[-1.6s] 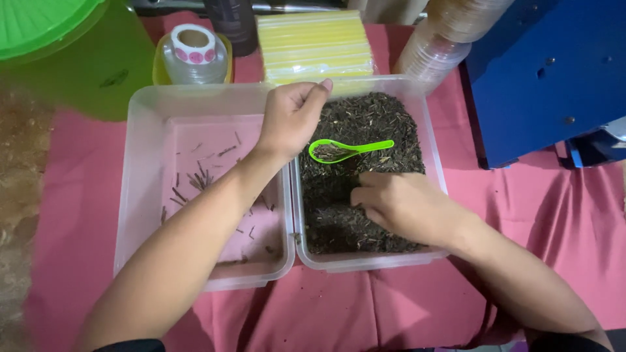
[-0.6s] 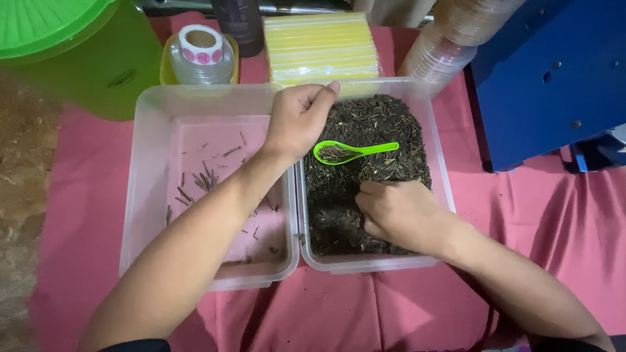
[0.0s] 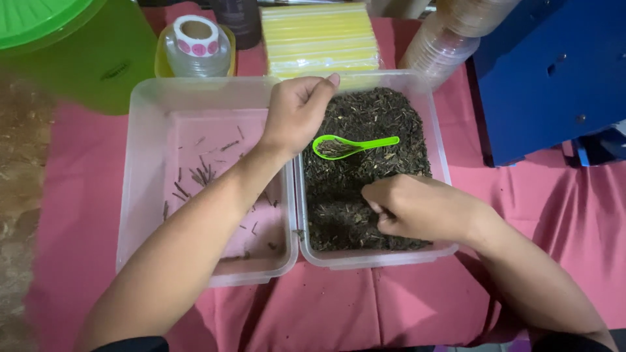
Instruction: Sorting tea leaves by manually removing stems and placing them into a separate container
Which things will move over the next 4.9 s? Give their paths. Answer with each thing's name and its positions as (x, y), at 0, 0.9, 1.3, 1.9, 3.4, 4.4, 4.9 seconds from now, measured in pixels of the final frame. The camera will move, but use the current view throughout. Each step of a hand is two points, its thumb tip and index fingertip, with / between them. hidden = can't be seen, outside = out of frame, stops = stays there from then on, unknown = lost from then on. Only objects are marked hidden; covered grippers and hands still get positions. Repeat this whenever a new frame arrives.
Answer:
small brown tea stem: hidden (367, 206) (370, 200) (402, 139) hidden hidden hidden
left hand: (332, 80)/(324, 113) (331, 78)/(319, 114) (331, 78)/(319, 114) (336, 78)/(306, 113) (332, 82)/(322, 113) stops
right hand: (384, 217)/(383, 215) (372, 212)/(362, 208) (377, 197)/(368, 197) (408, 143)/(402, 132) (355, 218)/(345, 219) (360, 213)/(349, 222) (351, 217)/(345, 224)

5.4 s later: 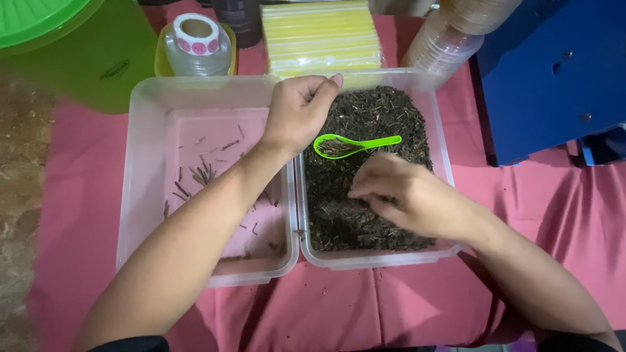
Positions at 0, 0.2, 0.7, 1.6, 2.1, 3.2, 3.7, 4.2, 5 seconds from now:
small brown tea stem: hidden (373, 186) (404, 144) (401, 135) (407, 129) hidden hidden hidden hidden
left hand: (334, 82)/(322, 114) (337, 82)/(327, 112) (336, 84)/(323, 116) (334, 82)/(319, 116) (334, 80)/(321, 118) (339, 78)/(308, 107) (335, 82)/(320, 119) stops
right hand: (368, 198)/(353, 199) (377, 189)/(368, 186) (405, 151)/(408, 148) (405, 138)/(404, 132) (412, 130)/(412, 127) (429, 207)/(431, 206) (413, 144)/(418, 144) (422, 186)/(432, 183) (405, 226)/(405, 218)

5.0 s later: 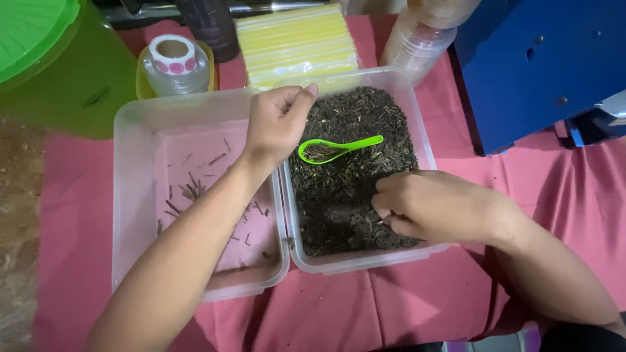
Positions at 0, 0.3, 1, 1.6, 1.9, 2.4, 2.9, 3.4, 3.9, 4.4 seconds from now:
small brown tea stem: (382, 221) (387, 169) (386, 131) hidden hidden hidden hidden hidden hidden hidden
right hand: (391, 225)/(391, 218) (390, 169)/(391, 164) (392, 132)/(398, 133) (356, 197)/(350, 186) (359, 222)/(361, 213) (328, 235)/(322, 232) (367, 176)/(351, 181) (395, 145)/(393, 138) (334, 207)/(333, 203) (336, 227)/(338, 216)

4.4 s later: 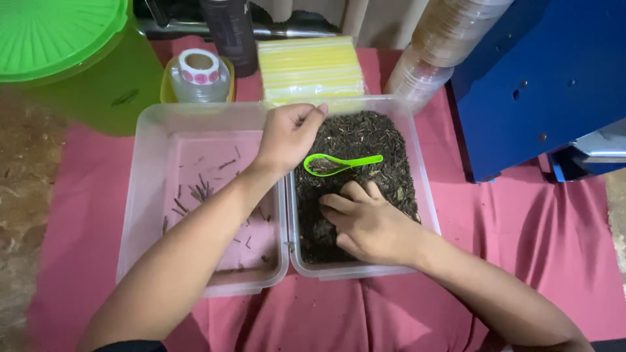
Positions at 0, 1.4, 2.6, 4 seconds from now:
right hand: (336, 235)/(337, 225) (339, 213)/(327, 198) (395, 155)/(397, 159) (343, 204)/(343, 199)

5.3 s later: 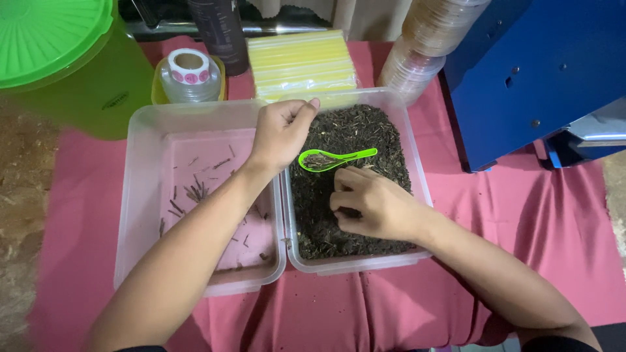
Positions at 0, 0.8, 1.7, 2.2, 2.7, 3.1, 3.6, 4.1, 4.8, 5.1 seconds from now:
small brown tea stem: hidden (365, 168) (374, 148) (371, 148) (371, 150) (371, 150) (364, 150) (357, 153) hidden hidden
right hand: (337, 216)/(341, 213) (368, 175)/(365, 169) (382, 147)/(376, 143) (378, 147)/(371, 144) (379, 151)/(373, 148) (377, 152)/(373, 146) (368, 152)/(365, 147) (396, 193)/(395, 191) (339, 237)/(315, 236) (352, 242)/(334, 254)

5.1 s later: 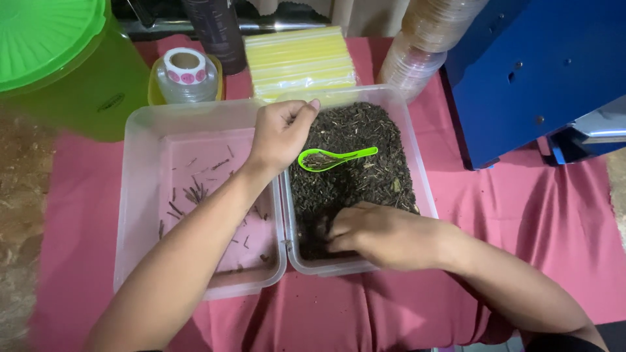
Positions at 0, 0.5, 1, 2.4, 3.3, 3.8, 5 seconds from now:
right hand: (352, 244)/(333, 255) (362, 233)/(355, 252) (373, 236)/(370, 243) (341, 226)/(354, 229) (380, 161)/(376, 160) (383, 147)/(376, 140) (377, 198)/(363, 190)

